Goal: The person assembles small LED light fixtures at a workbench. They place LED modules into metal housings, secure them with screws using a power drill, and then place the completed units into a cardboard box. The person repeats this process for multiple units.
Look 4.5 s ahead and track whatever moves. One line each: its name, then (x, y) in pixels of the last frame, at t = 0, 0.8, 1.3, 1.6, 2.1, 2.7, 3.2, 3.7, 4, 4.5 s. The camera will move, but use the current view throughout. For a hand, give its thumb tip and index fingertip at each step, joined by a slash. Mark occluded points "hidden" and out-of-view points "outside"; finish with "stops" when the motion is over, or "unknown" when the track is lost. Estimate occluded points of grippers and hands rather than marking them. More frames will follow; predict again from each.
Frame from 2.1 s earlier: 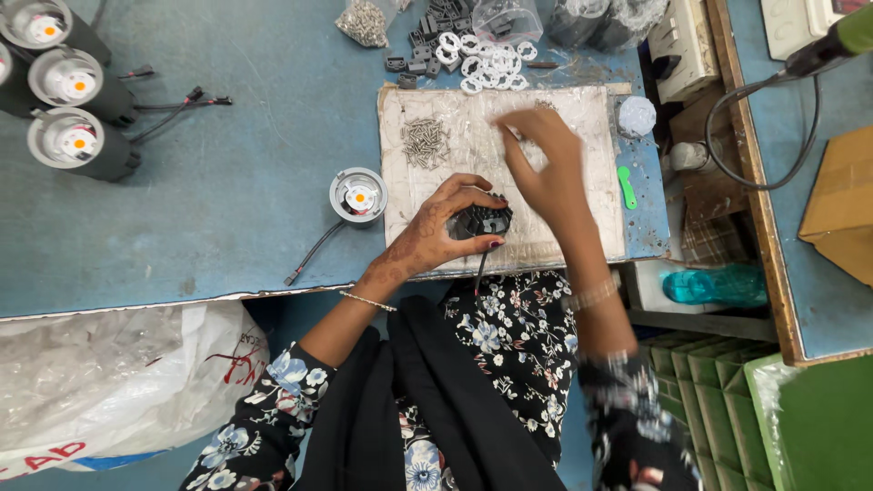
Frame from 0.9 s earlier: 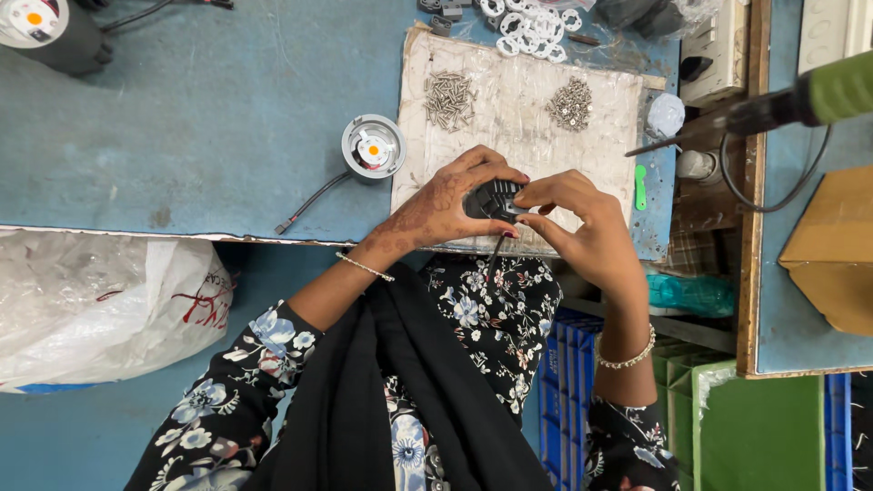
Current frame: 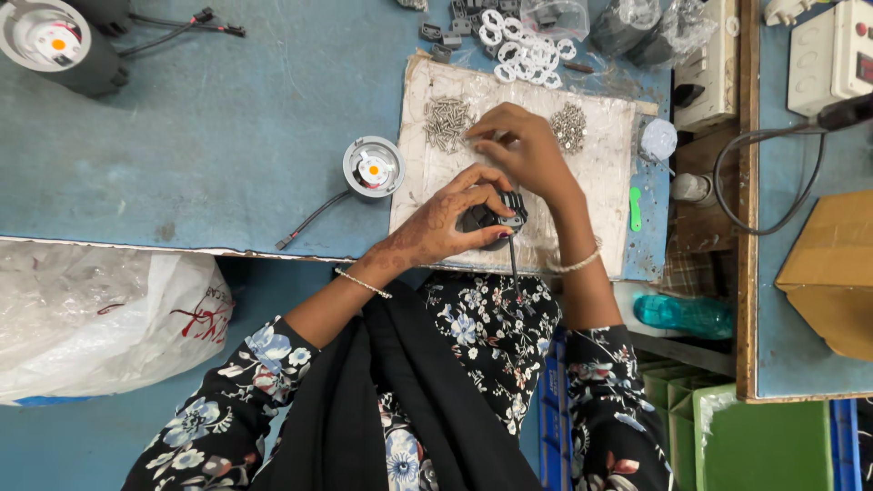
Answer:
green electric screwdriver: (854, 110) (854, 110) (854, 110) (854, 110) (854, 110) (854, 110) (854, 110) (854, 110) (854, 110) (774, 131)
right hand: (478, 145)/(472, 133) (538, 204)/(537, 190) (524, 221)/(526, 211) (536, 180)/(529, 171) (473, 132)/(481, 123) (524, 219)/(525, 207) (528, 241)/(516, 226) outside outside outside/(805, 79)

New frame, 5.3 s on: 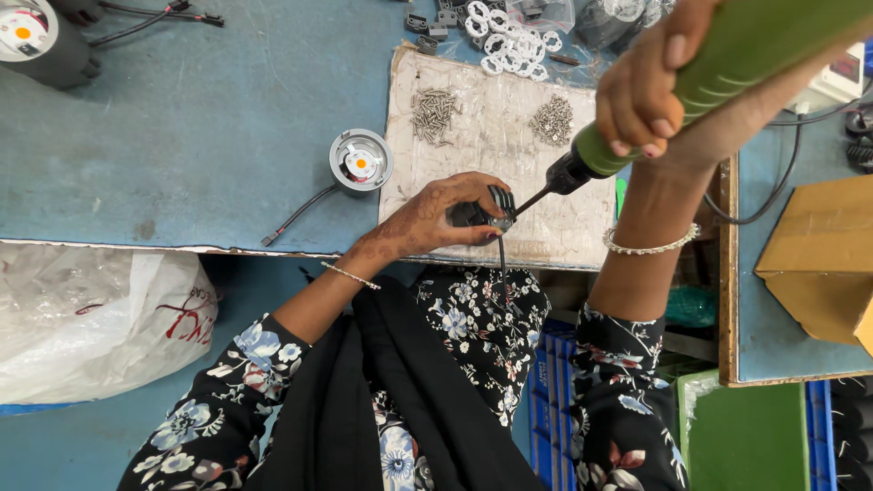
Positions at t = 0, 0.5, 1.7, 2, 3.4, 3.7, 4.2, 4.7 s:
green electric screwdriver: (696, 75) (726, 97) (698, 92) (719, 95) (783, 173) (765, 163) (759, 162) (733, 158)
left hand: (495, 240)/(492, 222) (491, 238)/(489, 219) (493, 237)/(487, 217) (490, 238)/(495, 208) (500, 237)/(498, 176) stops
right hand: (869, 38)/(686, 60) outside/(722, 62) outside/(669, 78) outside/(683, 90) (777, 136)/(762, 135) (750, 127)/(752, 126) (739, 178)/(739, 151) (688, 181)/(695, 159)

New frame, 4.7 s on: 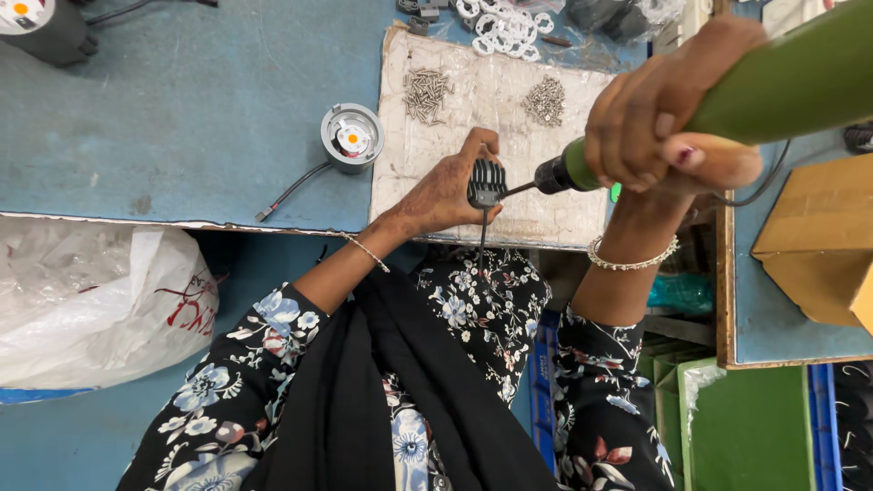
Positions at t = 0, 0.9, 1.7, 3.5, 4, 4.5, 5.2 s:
dark finned LED housing with cable: (486, 184) (292, 41) hidden hidden hidden hidden hidden
green electric screwdriver: (723, 109) outside stops
gray finned LED housing with cable: hidden hidden hidden hidden hidden outside (645, 248)
left hand: (497, 212)/(494, 151) (353, 19)/outside outside unknown
right hand: (678, 135)/(684, 112) (633, 194)/(691, 195) (502, 210)/(525, 186) (848, 204)/(871, 203) (790, 207)/(844, 181) outside (683, 267)/(665, 232)

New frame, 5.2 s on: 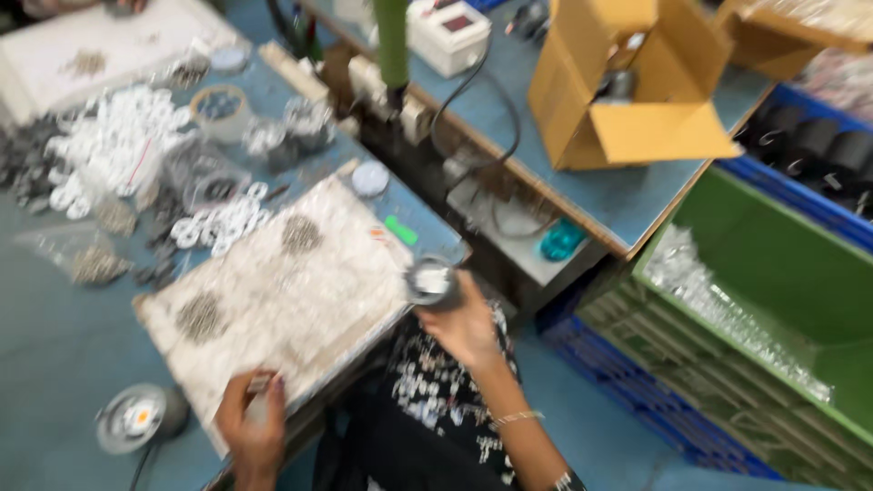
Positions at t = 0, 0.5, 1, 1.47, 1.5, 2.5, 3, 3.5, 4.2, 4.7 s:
gray finned LED housing with cable: (432, 284) (281, 328) (267, 325) (268, 334) (268, 333) (271, 336) stops
left hand: (280, 385)/(267, 372) (306, 348)/(285, 299) (273, 338)/(260, 297) (269, 349)/(259, 301) (268, 347)/(258, 300) (257, 339)/(266, 301) (263, 340)/(269, 302) stops
right hand: (468, 268)/(433, 261) (313, 326)/(304, 307) (305, 339)/(301, 328) (307, 344)/(300, 334) (306, 344)/(300, 334) (301, 350)/(302, 336) (299, 358)/(301, 338) stops

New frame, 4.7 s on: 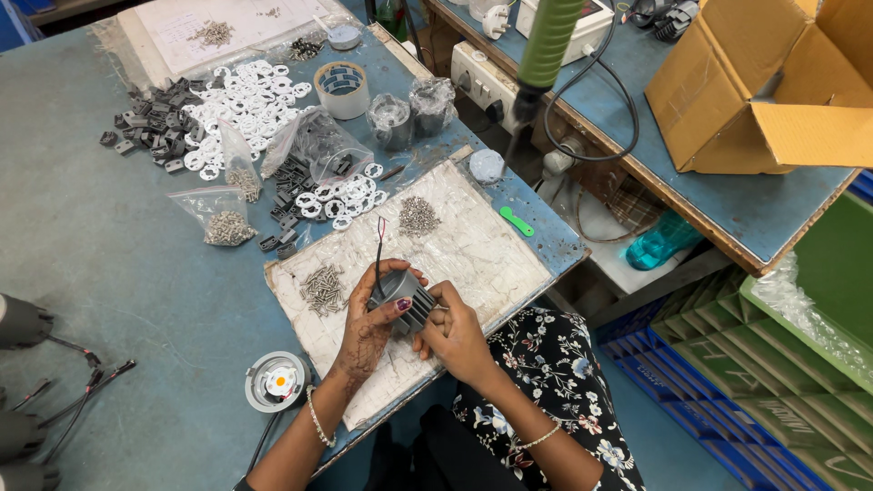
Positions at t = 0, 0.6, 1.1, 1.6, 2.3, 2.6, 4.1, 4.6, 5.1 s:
gray finned LED housing with cable: (402, 300) (401, 299) (398, 302) (397, 301) (397, 301) (395, 302) (402, 303) (396, 297) (393, 284)

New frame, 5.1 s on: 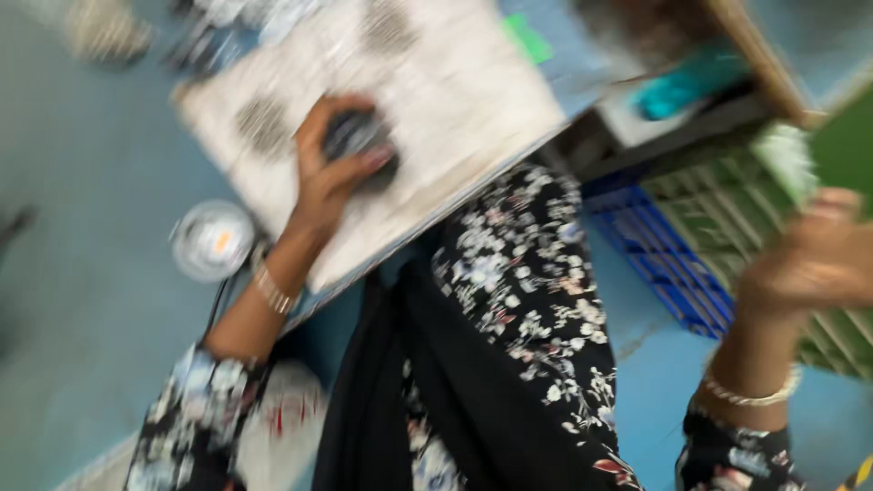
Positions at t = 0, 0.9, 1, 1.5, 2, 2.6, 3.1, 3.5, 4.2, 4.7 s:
gray finned LED housing with cable: (359, 146) (414, 149) (415, 150) (377, 128) (343, 132) (355, 135) (366, 130) stops
left hand: (382, 160)/(369, 112) (393, 146)/(397, 145) (394, 146)/(398, 145) (395, 142)/(391, 96) (363, 143)/(346, 94) (370, 142)/(360, 94) (383, 139)/(374, 93) (386, 139)/(376, 95) (384, 136)/(373, 90) (388, 142)/(378, 98)
right hand: (769, 181)/(859, 152) (463, 246)/(467, 223) (462, 247)/(466, 225) (467, 237)/(475, 214) (458, 231)/(462, 212) (461, 227)/(474, 202) (459, 226)/(471, 200) (460, 225)/(471, 199) (462, 215)/(476, 191) (458, 225)/(470, 200)

